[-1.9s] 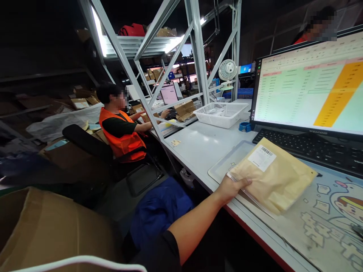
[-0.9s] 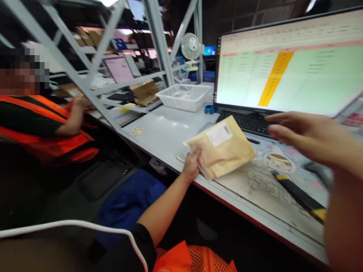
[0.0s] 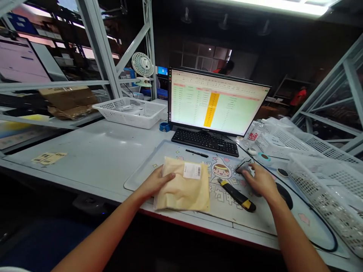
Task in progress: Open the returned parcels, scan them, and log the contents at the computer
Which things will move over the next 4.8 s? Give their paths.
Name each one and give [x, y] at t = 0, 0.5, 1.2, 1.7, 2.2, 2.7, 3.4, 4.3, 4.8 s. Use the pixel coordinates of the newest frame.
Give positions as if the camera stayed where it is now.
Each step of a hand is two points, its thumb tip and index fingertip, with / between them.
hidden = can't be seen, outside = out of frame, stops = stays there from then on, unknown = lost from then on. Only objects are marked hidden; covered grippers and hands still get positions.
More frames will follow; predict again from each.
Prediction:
yellow pouch with white label: [184, 185] [185, 192] [184, 191] [177, 192] [177, 192] [177, 192] outside hidden hidden
gray barcode scanner: [245, 168] [245, 172] [227, 170] [244, 173] [248, 176] stops
black computer mouse: [285, 196] [285, 196] [285, 196] [285, 196] [285, 196] [285, 196] [285, 196] [277, 191] [273, 188]
left hand: [177, 174]/[176, 168] [177, 178]/[173, 170] [176, 177]/[173, 170] [161, 176]/[163, 170] [160, 177]/[162, 167] [160, 172]/[160, 175] [201, 267]/[208, 249] unknown
right hand: [243, 171]/[246, 167] [245, 179]/[250, 176] [229, 178]/[232, 178] [242, 164]/[246, 161] [216, 156]/[222, 145] [216, 156]/[221, 145] outside [261, 197]/[257, 187] [272, 189]/[272, 180]

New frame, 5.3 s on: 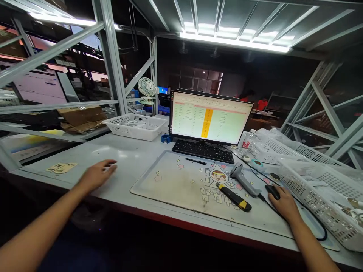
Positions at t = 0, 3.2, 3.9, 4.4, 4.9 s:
left hand: [120, 166]/[117, 163] [53, 211]/[59, 207] unknown

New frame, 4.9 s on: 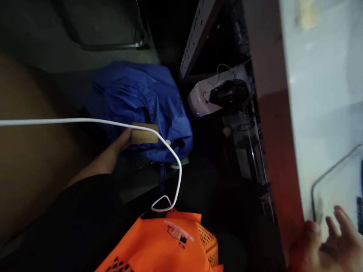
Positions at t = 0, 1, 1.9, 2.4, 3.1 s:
small cardboard box with shipping label: [145, 134] outside outside outside outside
left hand: [138, 122]/[140, 129] outside outside outside outside
right hand: [307, 228]/[349, 218] outside [344, 271]/outside [341, 271]/outside outside

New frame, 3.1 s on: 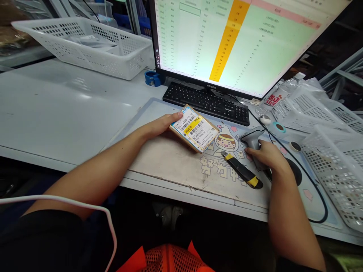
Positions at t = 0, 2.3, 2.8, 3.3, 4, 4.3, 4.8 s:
gray barcode scanner: [254, 143] [249, 140] [249, 139] [255, 136] [261, 179] [257, 147] [257, 162]
small cardboard box with shipping label: [194, 128] hidden [194, 150] [194, 138] [196, 133] [191, 137] [194, 140]
right hand: [246, 150]/[254, 148] [251, 144]/[257, 146] [251, 145]/[257, 147] [252, 140]/[258, 146] [234, 167]/[239, 159] [245, 149]/[253, 143] [287, 158]/[290, 151]

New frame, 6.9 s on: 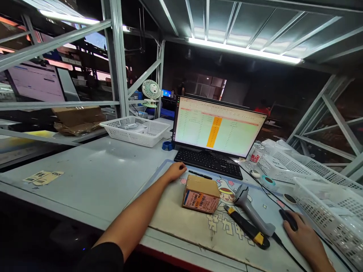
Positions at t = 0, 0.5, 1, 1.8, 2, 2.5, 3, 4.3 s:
small cardboard box with shipping label: [201, 194] [201, 194] [201, 192] [190, 204] [180, 191] [182, 206] [145, 240] [177, 219]
black and yellow utility knife: [247, 227] [247, 227] [240, 217] [224, 200] [218, 189] [217, 192] [219, 204] [221, 228]
black computer mouse: [289, 219] [292, 220] [298, 229] stops
left hand: [188, 169]/[186, 169] [189, 166]/[188, 167] [198, 199]/[198, 171] [183, 223]/[178, 188] [182, 214]/[168, 180] [181, 237]/[165, 193] outside/[125, 204] [171, 208]/[169, 202]
right hand: [285, 219]/[285, 210] [285, 218]/[289, 211] [246, 215]/[244, 206] [213, 184]/[212, 183] [214, 190]/[211, 186] [213, 192]/[210, 184] [209, 195]/[207, 188] [201, 204]/[205, 210]

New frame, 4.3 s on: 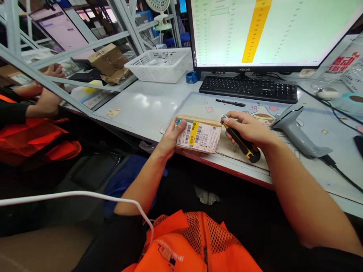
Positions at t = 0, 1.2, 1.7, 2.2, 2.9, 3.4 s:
small cardboard box with shipping label: [198, 134] hidden hidden [166, 116] [200, 115] [200, 119]
right hand: [219, 119]/[224, 126] [225, 119]/[228, 124] [226, 118]/[229, 123] [225, 119]/[229, 123] [225, 115]/[229, 120] [222, 122]/[229, 126]

